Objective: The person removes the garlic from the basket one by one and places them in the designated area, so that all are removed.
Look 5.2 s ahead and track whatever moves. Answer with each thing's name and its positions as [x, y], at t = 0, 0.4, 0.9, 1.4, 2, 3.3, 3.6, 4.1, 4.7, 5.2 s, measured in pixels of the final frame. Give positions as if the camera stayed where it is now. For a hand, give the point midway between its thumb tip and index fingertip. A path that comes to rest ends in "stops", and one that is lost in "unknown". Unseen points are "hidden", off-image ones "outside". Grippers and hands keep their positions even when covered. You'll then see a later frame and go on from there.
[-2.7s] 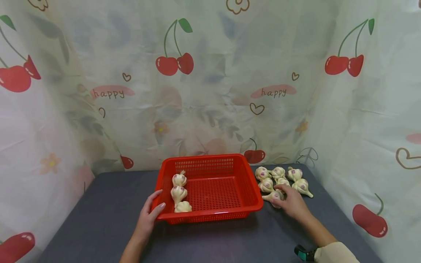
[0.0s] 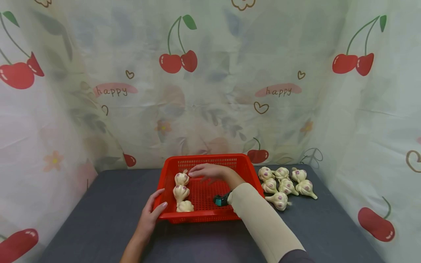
white garlic bulb: [181, 193] [181, 193] [183, 195] [195, 191] [199, 191] [223, 179] [230, 177] [239, 174] [261, 173] [279, 176]
right hand: [190, 173] [179, 180] [179, 187] [191, 183] [197, 186] [222, 176] [228, 173] [239, 170] [260, 168] [278, 173]

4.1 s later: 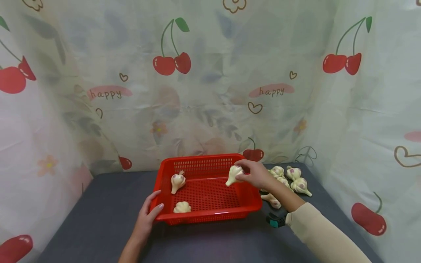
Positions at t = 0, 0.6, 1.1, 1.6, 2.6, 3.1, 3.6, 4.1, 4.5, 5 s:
white garlic bulb: [235, 174] [256, 172] [274, 175] [286, 186] [298, 200] stops
right hand: [234, 170] [255, 167] [272, 171] [287, 183] [296, 196] [296, 193] [291, 177] [272, 161] [253, 154] [233, 152]

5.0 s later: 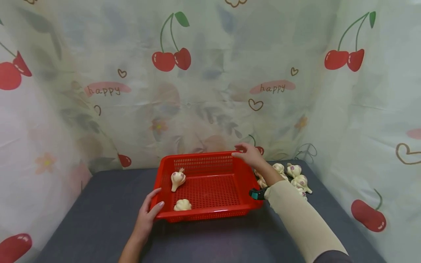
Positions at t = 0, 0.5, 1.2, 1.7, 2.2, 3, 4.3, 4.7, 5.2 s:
white garlic bulb: [178, 179] [178, 179] [178, 179] [178, 179] [176, 183] [184, 189] [214, 174] [224, 168] [247, 167]
right hand: [233, 149] [216, 155] [193, 164] [181, 171] [177, 178] [182, 182] [211, 169] [221, 164] [243, 161]

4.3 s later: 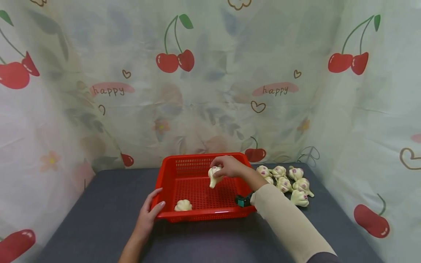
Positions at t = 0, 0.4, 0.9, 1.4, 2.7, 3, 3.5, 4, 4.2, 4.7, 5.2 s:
white garlic bulb: [215, 175] [225, 169] [248, 169] [269, 177] [283, 215] [280, 214] stops
right hand: [212, 170] [222, 165] [245, 163] [266, 171] [277, 208] [277, 207] [277, 202] [268, 183] [258, 176] [227, 167] [205, 172]

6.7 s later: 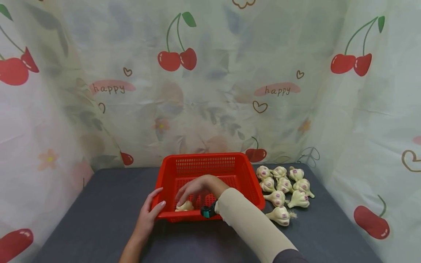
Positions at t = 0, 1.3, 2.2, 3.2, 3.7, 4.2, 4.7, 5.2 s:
white garlic bulb: [185, 207] [192, 202] [221, 185] [230, 197] [230, 197] [230, 197] [226, 197] [228, 192]
right hand: [179, 201] [191, 199] [218, 183] [249, 174] [229, 173] [221, 185] [223, 189] [225, 186]

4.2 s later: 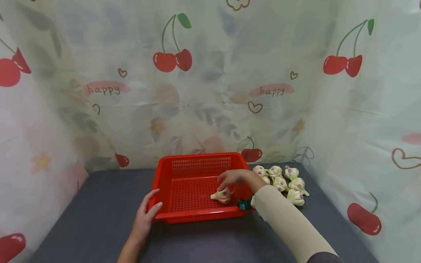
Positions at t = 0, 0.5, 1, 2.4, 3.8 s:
white garlic bulb: [223, 196] [223, 196] [224, 191] [270, 172] [309, 209]
right hand: [218, 185] [219, 190] [221, 186] [267, 165] [305, 199]

